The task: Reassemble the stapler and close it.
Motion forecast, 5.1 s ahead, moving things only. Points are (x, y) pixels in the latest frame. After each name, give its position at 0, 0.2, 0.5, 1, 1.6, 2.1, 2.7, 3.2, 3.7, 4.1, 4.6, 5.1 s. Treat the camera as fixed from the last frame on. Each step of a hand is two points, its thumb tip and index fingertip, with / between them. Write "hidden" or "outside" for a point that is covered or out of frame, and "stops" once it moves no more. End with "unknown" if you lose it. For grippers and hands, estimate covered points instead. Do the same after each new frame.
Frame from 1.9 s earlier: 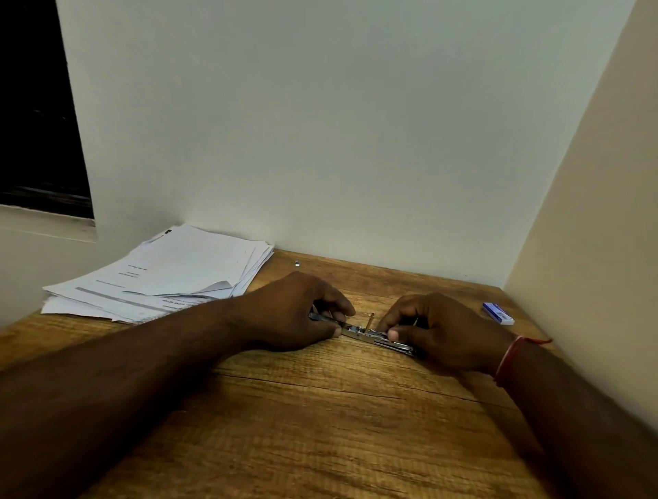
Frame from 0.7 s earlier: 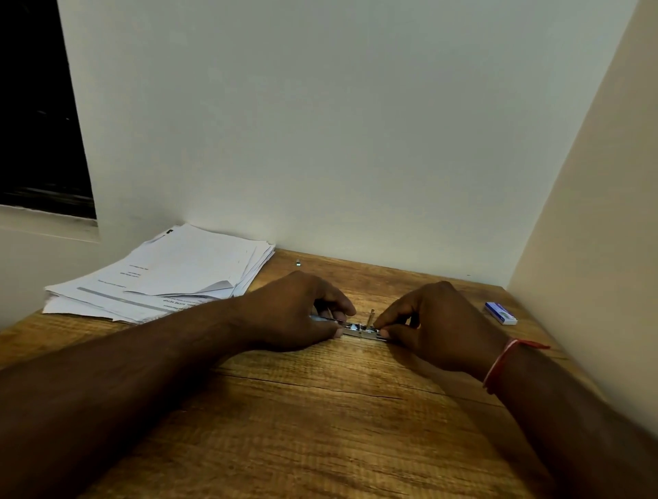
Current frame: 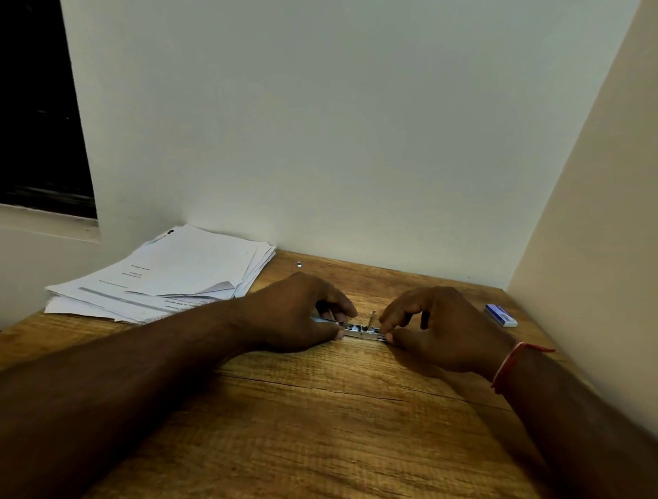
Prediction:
right hand: (390, 334)/(384, 333) (391, 334)/(384, 331) (394, 333)/(385, 333) (392, 324)/(381, 323) (391, 334)/(378, 332) (396, 333)/(377, 330) (384, 330)/(380, 330) (387, 333)/(383, 324) (394, 334)/(385, 335) (411, 323)/(400, 331) (402, 312)/(370, 304) (419, 303)/(396, 310)

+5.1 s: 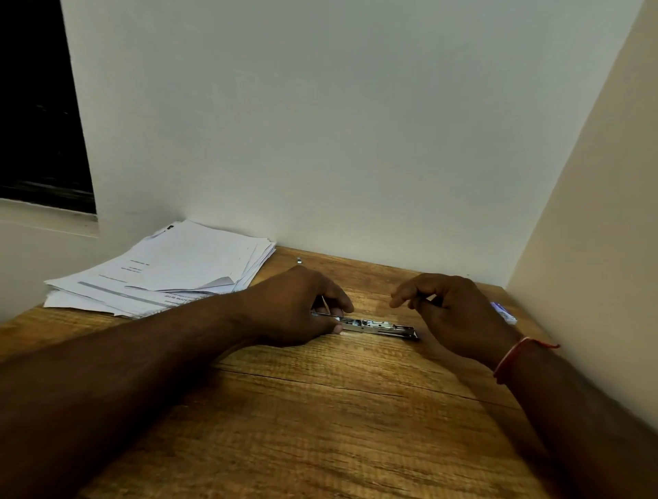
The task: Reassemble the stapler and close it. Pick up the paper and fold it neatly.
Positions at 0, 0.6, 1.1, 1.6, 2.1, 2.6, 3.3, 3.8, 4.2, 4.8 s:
small metal stapler with blue tip: (366, 326) (367, 326) (367, 317) (370, 302) (364, 321) (367, 323) (372, 325) (373, 327) (387, 313) (404, 311)
left hand: (341, 324)/(352, 305) (342, 323)/(352, 305) (338, 319)/(328, 314) (350, 321)/(340, 314) (347, 342)/(350, 307) (355, 321)/(357, 313) (357, 324)/(357, 314) (353, 326)/(356, 315) (303, 275)/(295, 257) (239, 255)/(233, 258)
right hand: (419, 300)/(396, 307) (394, 325)/(389, 312) (404, 313)/(402, 312) (402, 280)/(409, 255) (363, 322)/(348, 307) (360, 328)/(353, 317) (359, 328)/(353, 318) (361, 331)/(355, 321) (385, 312)/(384, 308) (397, 294)/(413, 264)

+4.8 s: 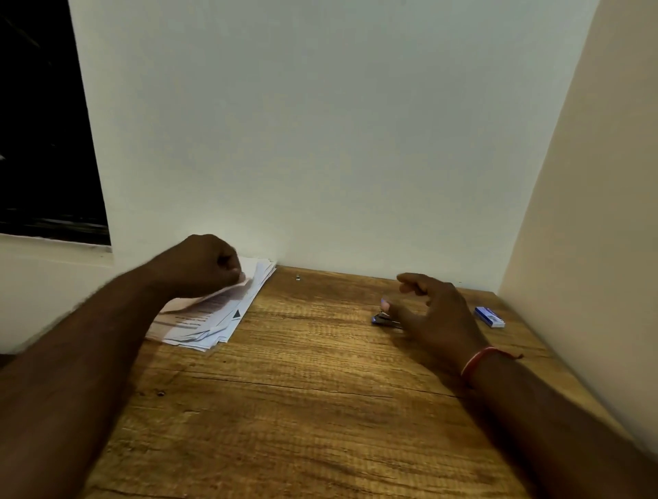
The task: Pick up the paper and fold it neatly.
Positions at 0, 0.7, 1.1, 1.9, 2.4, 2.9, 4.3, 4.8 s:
folded white paper: (204, 293) (335, 295) (359, 273) (348, 288) (366, 258) (346, 303) (316, 342) (313, 349)
left hand: (239, 277)/(233, 281) (321, 254)/(328, 266) (334, 270)/(322, 246) (303, 279)/(315, 284) (317, 282)/(315, 262) (313, 271)/(310, 281) (343, 284)/(335, 292) (348, 294)/(347, 296)
right hand: (384, 304)/(398, 277) (375, 300)/(369, 292) (400, 269)/(399, 271) (383, 298)/(386, 289) (389, 301)/(385, 293) (393, 268)/(377, 272) (367, 300)/(356, 288) (366, 302)/(352, 293)

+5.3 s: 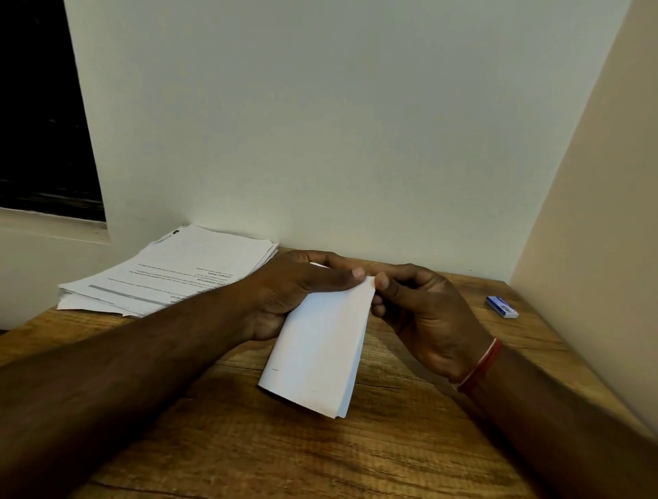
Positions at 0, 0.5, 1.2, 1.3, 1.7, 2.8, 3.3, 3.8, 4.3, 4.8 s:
folded white paper: (324, 339) (327, 307) (341, 299) (344, 303) (343, 305) (337, 321) (336, 305) (337, 297) (340, 296) (345, 300)
left hand: (353, 278)/(358, 278) (361, 256)/(354, 255) (363, 256)/(352, 220) (366, 264)/(352, 227) (370, 278)/(353, 250) (363, 306)/(363, 277) (371, 294)/(354, 261) (370, 285)/(352, 257) (358, 255)/(341, 229) (352, 253)/(331, 258)
right hand: (380, 286)/(370, 280) (387, 269)/(381, 259) (385, 264)/(392, 242) (385, 264)/(390, 245) (387, 265)/(392, 244) (400, 272)/(382, 258) (394, 270)/(384, 253) (387, 268)/(383, 267) (391, 264)/(389, 265) (388, 264)/(389, 262)

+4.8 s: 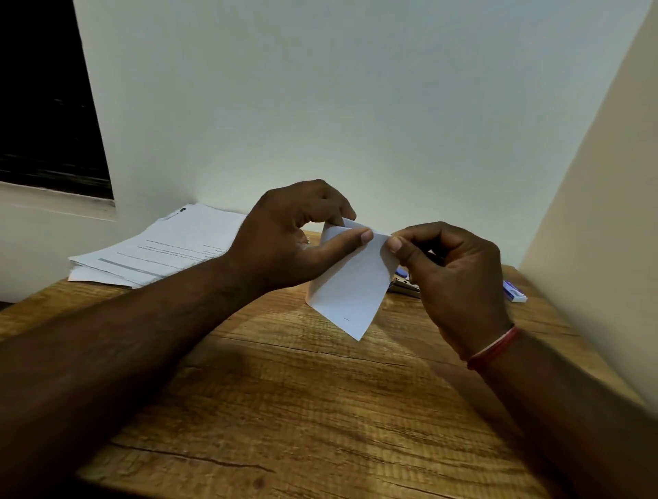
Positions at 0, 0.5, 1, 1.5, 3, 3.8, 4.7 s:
folded white paper: (353, 278) (361, 266) (353, 322) (366, 352) (362, 342) (360, 336) (362, 345)
left hand: (361, 230)/(340, 235) (363, 221)/(342, 223) (343, 254)/(341, 256) (331, 296)/(334, 300) (335, 280)/(319, 292) (326, 276)/(323, 282) (342, 292)/(337, 299)
right hand: (397, 242)/(399, 240) (406, 232)/(408, 234) (387, 270)/(385, 286) (379, 306)/(383, 314) (383, 298)/(385, 305) (383, 293)/(385, 302) (383, 299)/(384, 308)

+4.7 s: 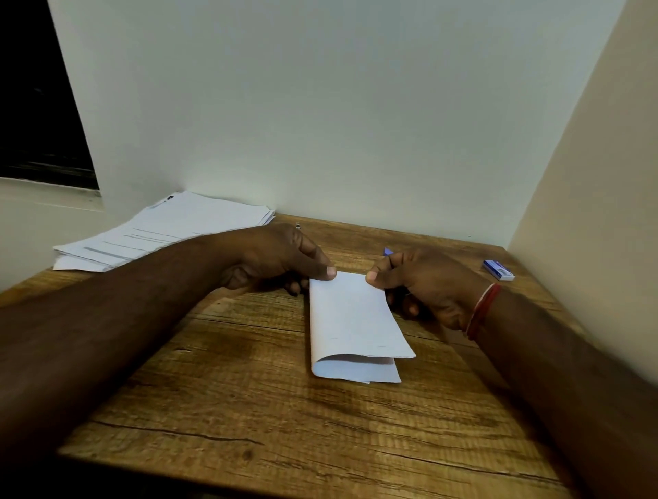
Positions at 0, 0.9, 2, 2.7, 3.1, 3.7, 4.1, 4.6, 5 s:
folded white paper: (353, 324) (359, 336) (358, 337) (358, 339) (361, 344) (355, 340) stops
left hand: (331, 273)/(327, 281) (326, 289)/(303, 292) (326, 293)/(322, 292) (325, 322)/(327, 294) (335, 363)/(321, 298) (328, 369)/(331, 305) (326, 341)/(330, 294) (313, 293)/(316, 290) (332, 347)/(322, 295)
right hand: (372, 279)/(374, 288) (367, 291)/(374, 298) (376, 293)/(356, 295) (331, 301)/(364, 309) (317, 323)/(358, 302) (331, 378)/(352, 302) (328, 387)/(348, 300) (332, 386)/(350, 300) (338, 389)/(350, 300)

